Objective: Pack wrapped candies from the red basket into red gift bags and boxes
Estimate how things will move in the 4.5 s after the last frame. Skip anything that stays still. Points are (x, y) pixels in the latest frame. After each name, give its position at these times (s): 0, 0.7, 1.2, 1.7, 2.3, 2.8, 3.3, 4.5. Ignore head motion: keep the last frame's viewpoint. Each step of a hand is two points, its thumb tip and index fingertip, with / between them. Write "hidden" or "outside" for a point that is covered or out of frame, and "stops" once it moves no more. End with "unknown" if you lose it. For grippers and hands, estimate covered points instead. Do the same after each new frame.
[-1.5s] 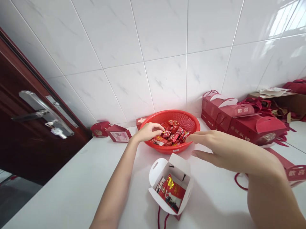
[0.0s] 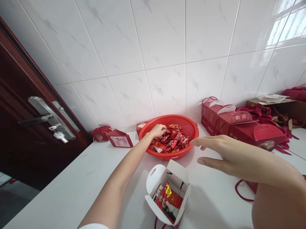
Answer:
small red wrapped candy: hidden hidden hidden hidden hidden hidden (175, 135) (170, 169)
left hand: (164, 130)/(166, 133) (167, 142)/(171, 139) (169, 143)/(170, 137) (168, 139)/(168, 137) (168, 137)/(171, 137) (166, 130)/(170, 129) (165, 143)/(169, 139) (162, 163)/(165, 162)
right hand: (200, 158)/(189, 142) (199, 158)/(188, 142) (195, 158)/(184, 143) (183, 141)/(179, 142) (176, 136)/(172, 134) (176, 134)/(173, 132) (176, 135)/(174, 134) (173, 162)/(169, 168)

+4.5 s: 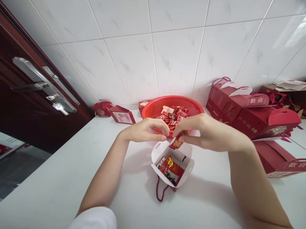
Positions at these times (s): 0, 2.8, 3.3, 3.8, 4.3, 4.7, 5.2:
red gift box with cord handles: (172, 165) (170, 163) (169, 161) (169, 164) (170, 167) (173, 161) (181, 160)
left hand: (168, 138)/(170, 138) (163, 162)/(166, 150) (163, 160)/(169, 147) (163, 160)/(171, 148) (164, 141)/(171, 124) (171, 132)/(180, 118) (184, 146)/(189, 122)
right hand: (181, 137)/(176, 142) (175, 161)/(182, 157) (179, 160)/(187, 151) (183, 145)/(183, 140) (183, 140)/(183, 137) (176, 143)/(183, 143) (183, 136)/(190, 142)

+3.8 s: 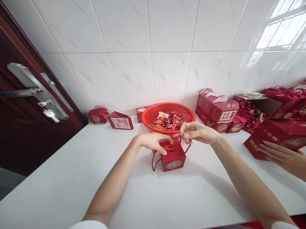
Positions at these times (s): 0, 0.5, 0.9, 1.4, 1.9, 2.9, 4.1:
red gift box with cord handles: (173, 156) (176, 156) (180, 147) (183, 150) (217, 140) (225, 132) (229, 132)
left hand: (166, 156)/(171, 146) (168, 137)/(171, 124) (177, 125)/(181, 116) (185, 138)/(187, 121) (174, 127)/(172, 123) (174, 130)/(172, 128) (174, 129)/(172, 128)
right hand: (184, 138)/(183, 135) (184, 133)/(183, 133) (180, 136)/(183, 137) (182, 133)/(188, 137) (224, 117)/(227, 123) (223, 129)/(226, 120) (223, 134)/(243, 126)

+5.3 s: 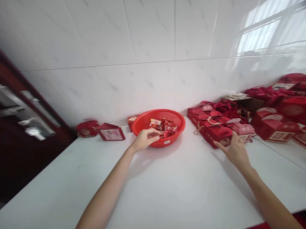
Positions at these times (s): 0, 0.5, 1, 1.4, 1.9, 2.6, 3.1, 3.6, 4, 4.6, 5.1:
red gift bag with pink picture panel: (111, 132) (111, 132) (114, 133) (116, 142) (162, 157) (161, 153) (162, 159) stops
left hand: (162, 138)/(161, 135) (105, 120)/(107, 117) (114, 134)/(120, 132) (111, 126)/(101, 130) (160, 136)/(162, 131) (160, 138)/(159, 138) (156, 133)/(156, 136) (160, 143)/(164, 140) (161, 137)/(162, 125) (164, 140)/(165, 132) (159, 126)/(163, 126)
right hand: (216, 139)/(230, 131) (202, 153)/(204, 158) (178, 186)/(179, 195) (171, 175)/(167, 172) (165, 154)/(165, 149) (165, 154)/(167, 150) (177, 133)/(177, 137) (162, 134)/(163, 126) (162, 119)/(165, 117) (167, 119)/(167, 117) (168, 121)/(166, 120)

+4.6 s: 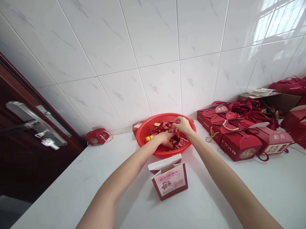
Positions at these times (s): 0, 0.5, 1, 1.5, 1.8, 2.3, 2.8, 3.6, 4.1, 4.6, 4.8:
bunch of red and yellow candy packets: hidden (171, 128) (166, 126) (170, 120) (166, 123) (168, 120) (181, 112) (181, 113) stops
left hand: (172, 149)/(173, 139) (166, 134)/(170, 132) (161, 122)/(164, 123) (162, 117)/(167, 116) (162, 115)/(166, 120) (167, 121)/(166, 113) (172, 144)/(179, 133) (161, 128)/(166, 121) (163, 132)/(170, 132) (170, 137)/(175, 131) (167, 140)/(173, 129)
right hand: (174, 124)/(174, 123) (175, 127)/(173, 126) (170, 127)/(168, 119) (172, 118)/(172, 117) (171, 125)/(170, 122) (168, 123)/(168, 121) (179, 114)/(182, 114) stops

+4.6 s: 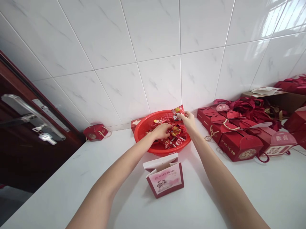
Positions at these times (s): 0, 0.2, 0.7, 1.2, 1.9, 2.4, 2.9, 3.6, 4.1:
bunch of red and yellow candy packets: (178, 113) (179, 112) (178, 113) (178, 113) (178, 113) (159, 115) (159, 122) (174, 118) (180, 116)
small wrapped candy: hidden hidden hidden hidden hidden (152, 133) (142, 142) (148, 159) (161, 163)
left hand: (169, 135)/(174, 129) (165, 138)/(172, 127) (157, 137)/(165, 134) (163, 142)/(162, 137) (165, 119)/(166, 116) (155, 125)/(156, 122) (156, 139)/(157, 140) (150, 151)/(150, 152) (165, 156)/(166, 162)
right hand: (177, 114)/(179, 114) (178, 114)/(180, 114) (178, 115)/(180, 114) (177, 116)/(179, 114) (177, 114)/(179, 113) (162, 117)/(158, 117) (156, 132)/(164, 138) (173, 121)/(184, 129) (176, 120)/(185, 126)

